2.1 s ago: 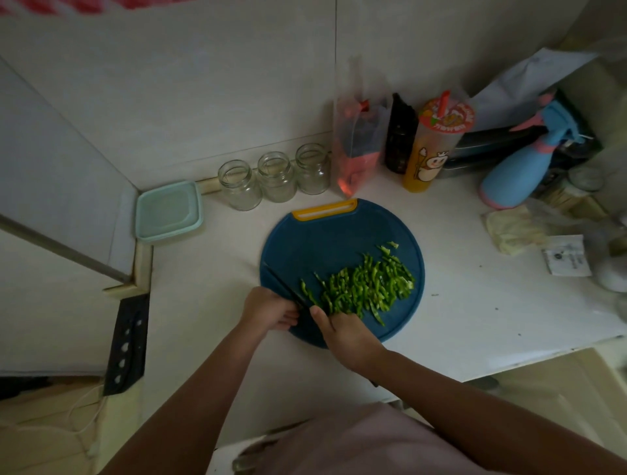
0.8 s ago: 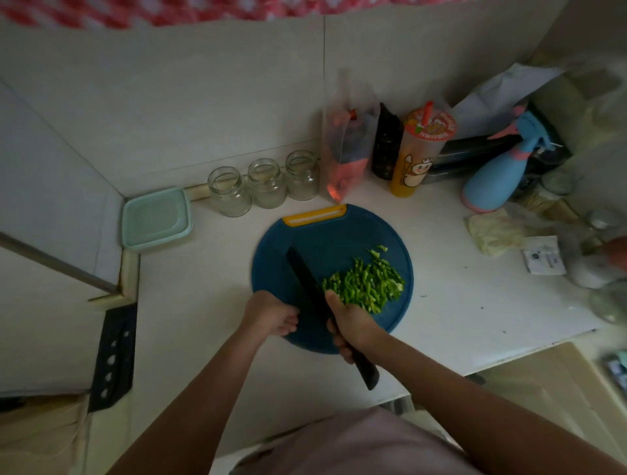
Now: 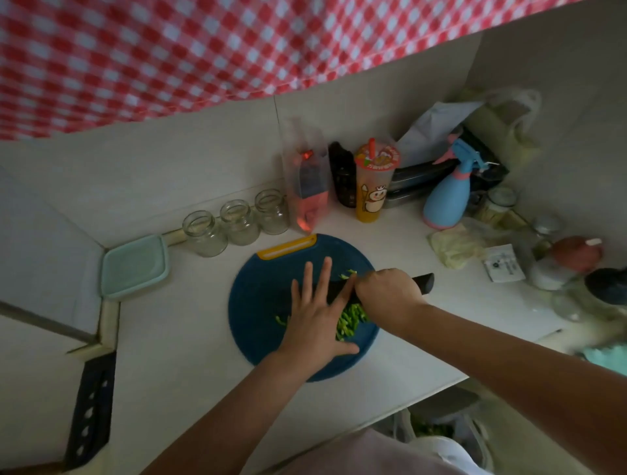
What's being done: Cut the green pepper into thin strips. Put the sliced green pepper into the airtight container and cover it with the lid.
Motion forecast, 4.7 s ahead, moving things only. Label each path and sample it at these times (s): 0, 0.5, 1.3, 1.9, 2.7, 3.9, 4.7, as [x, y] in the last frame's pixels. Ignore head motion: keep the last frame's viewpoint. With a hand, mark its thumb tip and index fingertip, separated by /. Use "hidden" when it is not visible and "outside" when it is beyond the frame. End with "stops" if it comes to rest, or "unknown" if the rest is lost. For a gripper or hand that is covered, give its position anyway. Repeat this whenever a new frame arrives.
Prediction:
black kitchen knife: [348, 290] [375, 285] [424, 263] [413, 269] [406, 277] stops
clear plastic container: [137, 273] [137, 273] [137, 273] [137, 273] [133, 269] [242, 290] [293, 279]
mint green square lid: [134, 265] [134, 265] [134, 265] [134, 265] [130, 261] [224, 290] [249, 277]
left hand: [358, 344]/[355, 270] [335, 322]/[321, 271] [282, 302]/[266, 294] [288, 293]/[265, 282] [136, 297]/[134, 277] [214, 262]/[227, 267] [223, 295]/[233, 259]
right hand: [367, 287]/[363, 287] [391, 284]/[390, 281] [421, 268]/[434, 289] [402, 276]/[413, 281] [278, 288]/[278, 284] [234, 272]/[241, 260] [283, 266]/[268, 258]

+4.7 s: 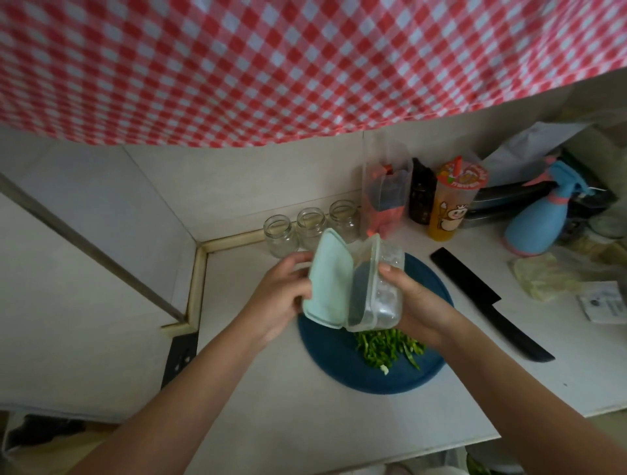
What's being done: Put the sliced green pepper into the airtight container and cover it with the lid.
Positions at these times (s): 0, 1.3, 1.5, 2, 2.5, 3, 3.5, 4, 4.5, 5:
round blue cutting board: [376, 320] [376, 320] [376, 320] [376, 320] [373, 320] [388, 326] [432, 316] [417, 326] [344, 285] [300, 260]
green pepper strips: [389, 345] [389, 345] [389, 345] [389, 345] [389, 345] [406, 339] [454, 329] [437, 335] [362, 295] [319, 275]
clear plastic container: [377, 287] [311, 285] [312, 286] [313, 292] [307, 291] [304, 295] [310, 317] [320, 350] [334, 349] [351, 347]
mint green square lid: [329, 280] [258, 391] stops
left hand: [313, 293]/[322, 261] [290, 291]/[303, 301] [288, 288]/[302, 294] [288, 295]/[298, 304] [283, 298]/[290, 308] [282, 301]/[289, 310] [289, 322]/[292, 327] [303, 307]/[307, 336] [271, 270]/[297, 271] [229, 257]/[258, 253]
right hand: [379, 272]/[353, 264] [349, 266]/[329, 267] [357, 289]/[345, 281] [465, 308]/[458, 306] [447, 307]/[447, 315] [453, 317]/[441, 310] [513, 316]/[493, 314] [496, 320]/[475, 319] [417, 275]/[403, 270] [386, 308]/[401, 303]

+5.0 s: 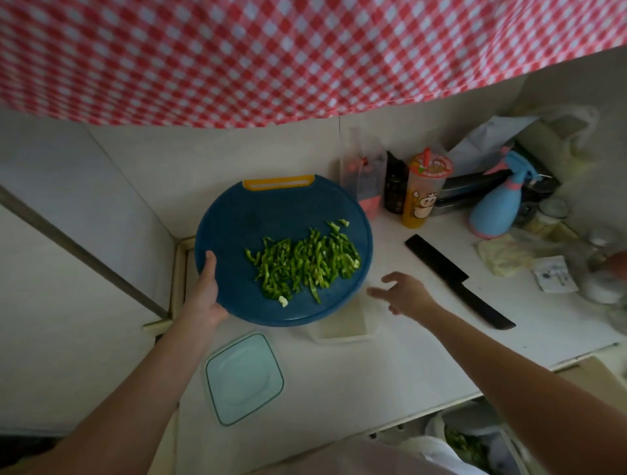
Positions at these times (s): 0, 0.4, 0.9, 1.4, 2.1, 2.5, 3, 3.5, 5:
round blue cutting board: [284, 250] [279, 257] [288, 260] [291, 256] [290, 259] [288, 257] [286, 249] [282, 250] [296, 265]
green pepper strips: [304, 262] [299, 271] [305, 277] [305, 272] [303, 277] [298, 274] [296, 268] [289, 262] [327, 278]
left hand: [215, 248]/[244, 243] [215, 257]/[237, 252] [226, 257]/[249, 253] [230, 260]/[250, 255] [234, 266]/[249, 260] [232, 262]/[248, 256] [231, 254]/[246, 249] [227, 260]/[246, 253] [244, 284]/[267, 279]
right hand: [368, 290]/[382, 285] [376, 296]/[380, 288] [319, 262]/[322, 235] [311, 287]/[325, 253] [327, 307]/[332, 282] [339, 310]/[341, 287] [321, 266]/[334, 237] [255, 281]/[264, 246] [294, 300]/[298, 300]

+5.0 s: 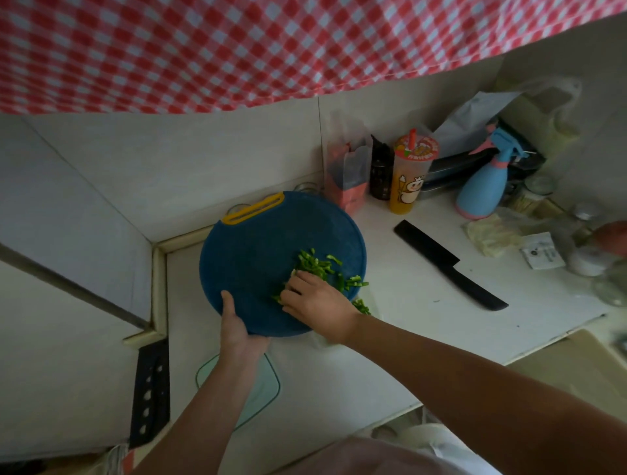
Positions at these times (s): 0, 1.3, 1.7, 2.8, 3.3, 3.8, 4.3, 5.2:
round blue cutting board: [283, 262] [267, 259] [265, 261] [268, 256] [275, 249] [256, 244] [257, 252] [256, 253]
green pepper strips: [317, 274] [329, 308] [339, 322] stops
left hand: [229, 287]/[253, 279] [215, 283]/[241, 272] [211, 285]/[238, 271] [216, 281]/[235, 273] [222, 275]/[248, 265] [204, 272]/[222, 263] [201, 278]/[221, 268] [198, 281]/[219, 267]
right hand: [283, 300]/[289, 299] [247, 287]/[276, 238] [274, 283]/[272, 275] [342, 311]/[337, 299] [286, 302]/[286, 275] [354, 301]/[350, 303] [351, 282]/[335, 263] [337, 281]/[342, 272]

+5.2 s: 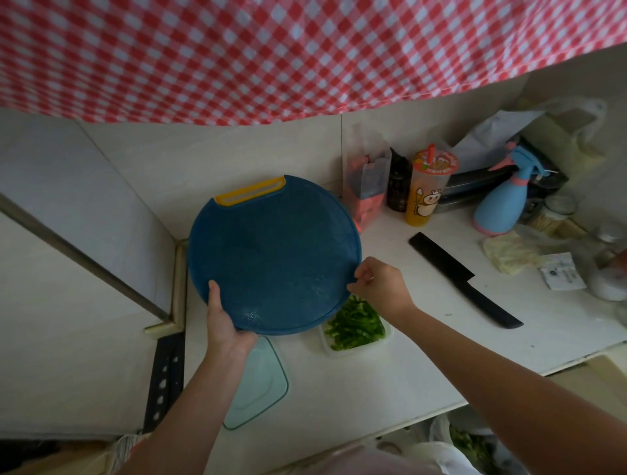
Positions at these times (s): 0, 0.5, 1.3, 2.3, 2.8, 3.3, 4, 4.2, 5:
round blue cutting board: [274, 255] [268, 257] [264, 270] [337, 320] [359, 323] [372, 322] stops
green pepper strips: [355, 324] [355, 324] [355, 324] [435, 269] [401, 312] [369, 302] [332, 309] [331, 309] hidden
clear plastic container: [355, 321] [355, 321] [354, 318] [435, 263] [400, 307] [369, 301] [331, 307] stops
mint green square lid: [255, 382] [255, 382] [255, 382] [255, 382] [255, 382] [255, 382] [260, 373] [245, 298] [331, 297]
left hand: [218, 277]/[239, 266] [212, 279]/[232, 268] [204, 290]/[224, 278] [271, 300]/[292, 303] [305, 313]/[316, 320] [304, 336]/[296, 351] [246, 356]/[244, 345] [238, 310]/[235, 302] [311, 307]/[302, 293]
right hand: [350, 287]/[355, 278] [367, 302]/[363, 298] [370, 297]/[381, 296] [475, 265]/[475, 283] [435, 302]/[438, 304] [396, 281]/[396, 295] [355, 291]/[356, 298] [354, 278]/[366, 289] [349, 297]/[355, 293]

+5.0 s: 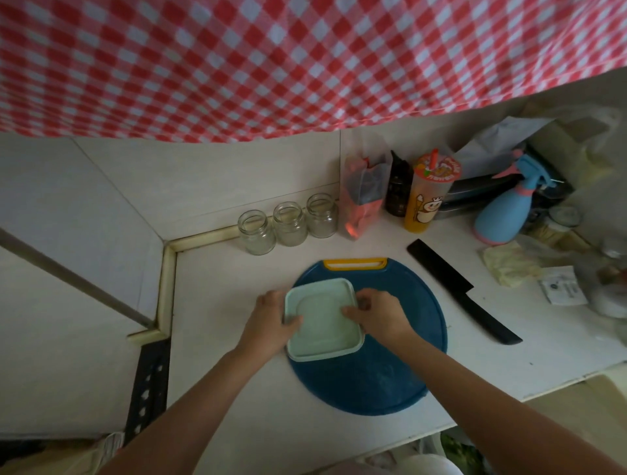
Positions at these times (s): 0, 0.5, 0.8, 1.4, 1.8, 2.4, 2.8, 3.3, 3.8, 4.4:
clear plastic container: [324, 323] [323, 322] [321, 321] [324, 320] [320, 313] [331, 300] [330, 304] [333, 272] [334, 271] [338, 284]
mint green square lid: [323, 319] [320, 315] [318, 315] [320, 313] [316, 307] [328, 298] [329, 303] [332, 272] [336, 274] [334, 287]
left hand: [303, 319]/[294, 303] [305, 318]/[296, 331] [287, 305]/[289, 325] [287, 303]/[291, 325] [290, 289]/[293, 308] [297, 254]/[313, 273] [298, 252]/[306, 285] [289, 262]/[311, 269] [290, 266]/[315, 269] [291, 275]/[316, 280]
right hand: [343, 310]/[349, 304] [353, 298]/[361, 322] [361, 306]/[357, 315] [364, 295]/[361, 299] [351, 286]/[356, 308] [361, 240]/[351, 249] [343, 241]/[344, 255] [363, 218]/[358, 234] [385, 233]/[370, 237] [375, 218]/[360, 249]

